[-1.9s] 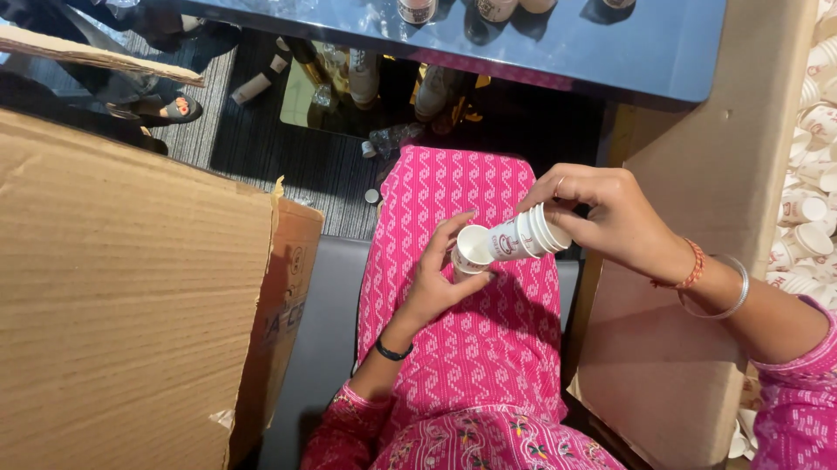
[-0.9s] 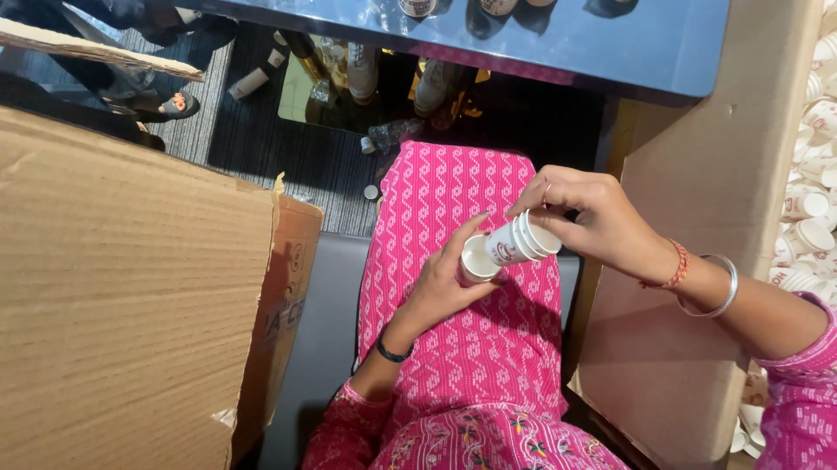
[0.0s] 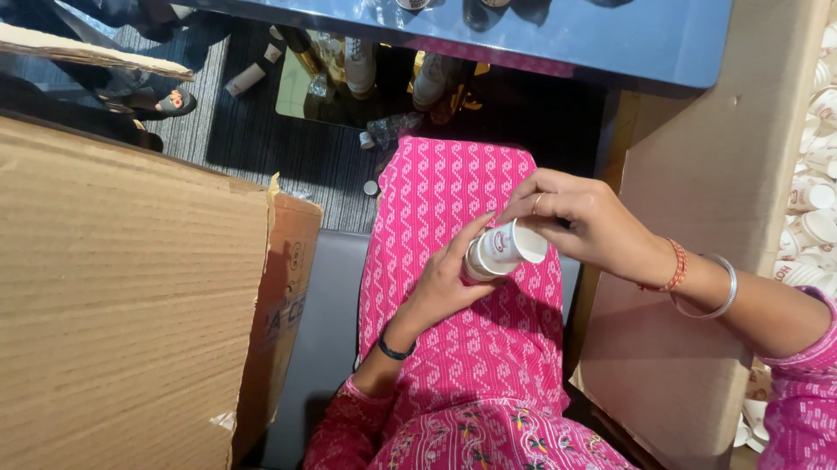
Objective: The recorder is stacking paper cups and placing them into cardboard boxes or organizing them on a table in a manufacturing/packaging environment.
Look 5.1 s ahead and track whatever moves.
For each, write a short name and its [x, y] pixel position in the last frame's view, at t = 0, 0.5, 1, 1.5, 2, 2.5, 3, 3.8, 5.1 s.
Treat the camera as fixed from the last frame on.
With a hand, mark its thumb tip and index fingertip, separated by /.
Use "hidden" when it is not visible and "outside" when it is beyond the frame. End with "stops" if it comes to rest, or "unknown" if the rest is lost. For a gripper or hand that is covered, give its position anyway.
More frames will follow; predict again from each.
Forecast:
long stack of white paper cups: [483, 264] [491, 257] [477, 258] [475, 243] [485, 250] [539, 282] [539, 276] [539, 263] [534, 265]
short stack of printed paper cups: hidden hidden hidden hidden outside [591, 279] [587, 269] hidden hidden
left hand: [503, 287]/[489, 213] [509, 287]/[489, 212] [504, 288]/[486, 227] [497, 269]/[479, 213] [507, 268]/[496, 219] [540, 301]/[556, 229] [543, 305]/[551, 233] [544, 291]/[543, 227] [536, 290]/[546, 228]
right hand: [520, 235]/[505, 219] [517, 239]/[508, 220] [786, 147]/[788, 135] outside outside [614, 271]/[603, 254] [613, 251]/[609, 236] outside [646, 258]/[646, 246]

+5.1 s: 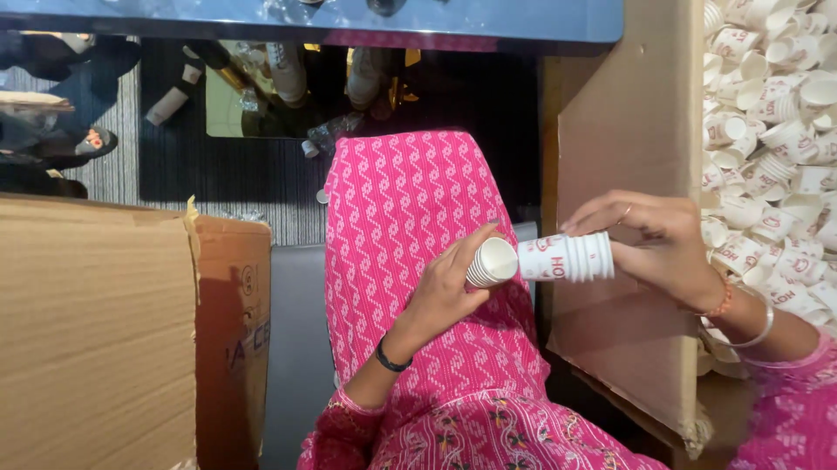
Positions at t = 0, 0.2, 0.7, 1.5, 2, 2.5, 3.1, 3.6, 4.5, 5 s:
long stack of white paper cups: [489, 264] [483, 268] [481, 254] [481, 255] [495, 263] [502, 269] [500, 274] [491, 264] [477, 266] [458, 258]
short stack of printed paper cups: [566, 257] [542, 264] [556, 251] [550, 244] [546, 239] [544, 259] [533, 265] hidden hidden hidden
short stack of printed paper cups: hidden hidden hidden hidden hidden hidden hidden hidden [792, 75] [511, 230]
left hand: [496, 288]/[492, 226] [483, 285]/[489, 226] [494, 285]/[481, 231] [492, 281]/[490, 230] [499, 291]/[501, 237] [496, 295]/[501, 240] [505, 303]/[499, 238] [494, 291]/[491, 238] [488, 290]/[479, 235] [482, 281]/[460, 217]
right hand: [587, 242]/[583, 231] [570, 245]/[555, 237] [569, 246]/[562, 226] [569, 236]/[557, 219] [569, 236]/[546, 220] [558, 256]/[536, 239] [545, 254]/[529, 233] [809, 48]/[818, 42] outside [522, 202]/[503, 197]

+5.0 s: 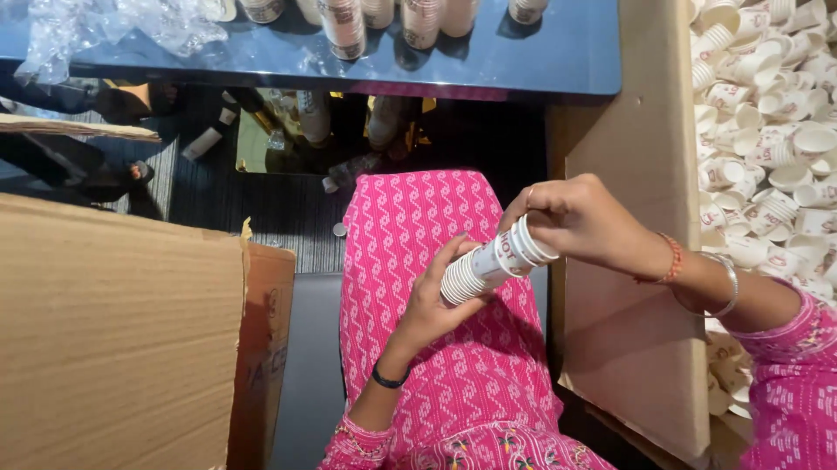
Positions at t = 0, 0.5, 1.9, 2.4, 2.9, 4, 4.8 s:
long stack of white paper cups: [464, 278] [459, 269] [465, 274] [470, 277] [457, 271] [468, 264] [457, 261]
short stack of printed paper cups: [515, 251] [524, 246] [523, 234] [494, 260] hidden hidden hidden
short stack of printed paper cups: hidden hidden hidden hidden hidden [543, 208] [499, 220]
left hand: [488, 301]/[467, 239] [481, 299]/[458, 242] [486, 306]/[452, 242] [490, 309]/[459, 239] [477, 299]/[447, 243] [484, 289]/[459, 230] [479, 282]/[438, 219]
right hand: [526, 225]/[508, 220] [530, 227]/[517, 223] [523, 218]/[513, 206] [500, 247]/[486, 230] unknown

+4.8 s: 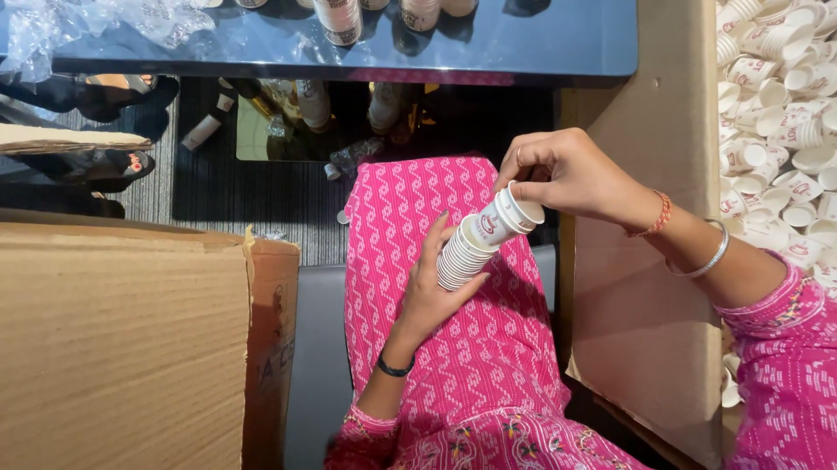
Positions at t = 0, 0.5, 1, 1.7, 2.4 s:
left hand: [486, 276]/[443, 212] [485, 278]/[443, 215] [485, 279]/[455, 222] [486, 284]/[456, 224] [490, 295]/[431, 245]
right hand: [512, 189]/[503, 186] [521, 186]/[509, 184] [507, 201]/[495, 197] [509, 215]/[500, 197] [725, 124]/[756, 114]

